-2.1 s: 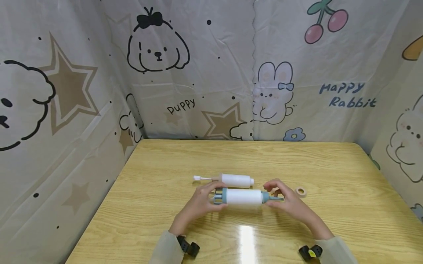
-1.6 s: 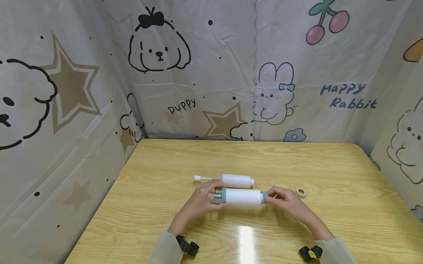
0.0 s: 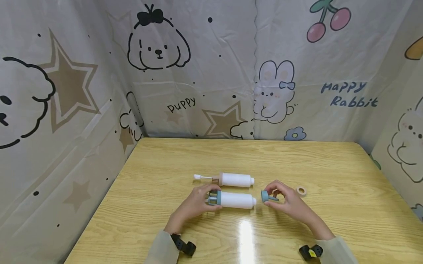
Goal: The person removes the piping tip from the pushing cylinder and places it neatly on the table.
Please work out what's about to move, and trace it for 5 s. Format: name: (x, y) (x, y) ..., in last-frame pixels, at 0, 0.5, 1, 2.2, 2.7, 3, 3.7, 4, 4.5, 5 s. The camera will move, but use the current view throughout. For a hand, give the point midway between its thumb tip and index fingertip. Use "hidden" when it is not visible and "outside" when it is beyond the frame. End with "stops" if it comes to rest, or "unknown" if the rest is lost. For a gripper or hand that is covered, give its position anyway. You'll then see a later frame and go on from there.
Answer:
teal screw ring: (264, 196) (265, 196) (264, 196) (257, 196) (246, 198) (245, 199) (242, 197) (242, 198) (243, 201) (244, 203)
teal piping tip: (274, 199) (273, 199) (273, 198) (264, 199) (254, 201) (252, 201) (249, 199) (249, 199) (247, 202) (239, 203)
left hand: (221, 196) (221, 197) (221, 197) (231, 192) (241, 197) (242, 198) (240, 196) (240, 196) (240, 201) (240, 202)
right hand: (263, 195) (263, 195) (263, 195) (255, 196) (245, 198) (243, 199) (252, 195) (252, 198) (250, 201) (249, 202)

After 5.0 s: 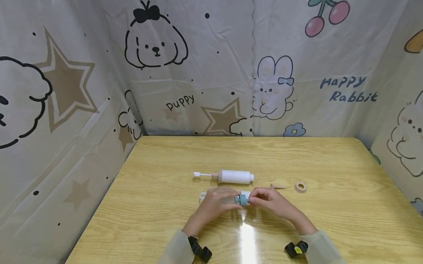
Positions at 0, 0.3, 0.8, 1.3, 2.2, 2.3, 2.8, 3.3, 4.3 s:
teal screw ring: (243, 199) (242, 198) (242, 197) (246, 198) (262, 196) (264, 196) (278, 196) (289, 197) (304, 201)
teal piping tip: (239, 199) (237, 199) (237, 197) (238, 198) (239, 194) (241, 194) (251, 195) (264, 198) (279, 200)
left hand: (239, 199) (240, 197) (239, 197) (239, 196) (238, 193) (239, 193) (250, 194) (263, 197) (277, 199)
right hand: (249, 199) (244, 193) (241, 197) (245, 196) (259, 194) (262, 194) (276, 194) (286, 195) (299, 199)

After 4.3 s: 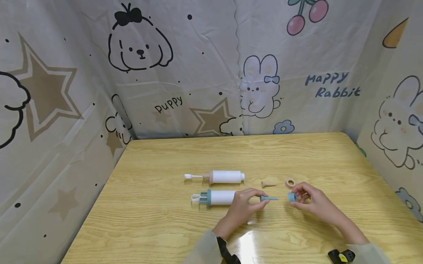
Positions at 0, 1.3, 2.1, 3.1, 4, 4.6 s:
teal screw ring: (292, 197) (300, 202) stops
teal piping tip: (268, 198) (274, 202) (274, 206) stops
left hand: (266, 197) (272, 200) (271, 204) (271, 197) (224, 162) (221, 162)
right hand: (288, 196) (294, 201) (293, 200) (296, 189) (254, 165) (255, 158)

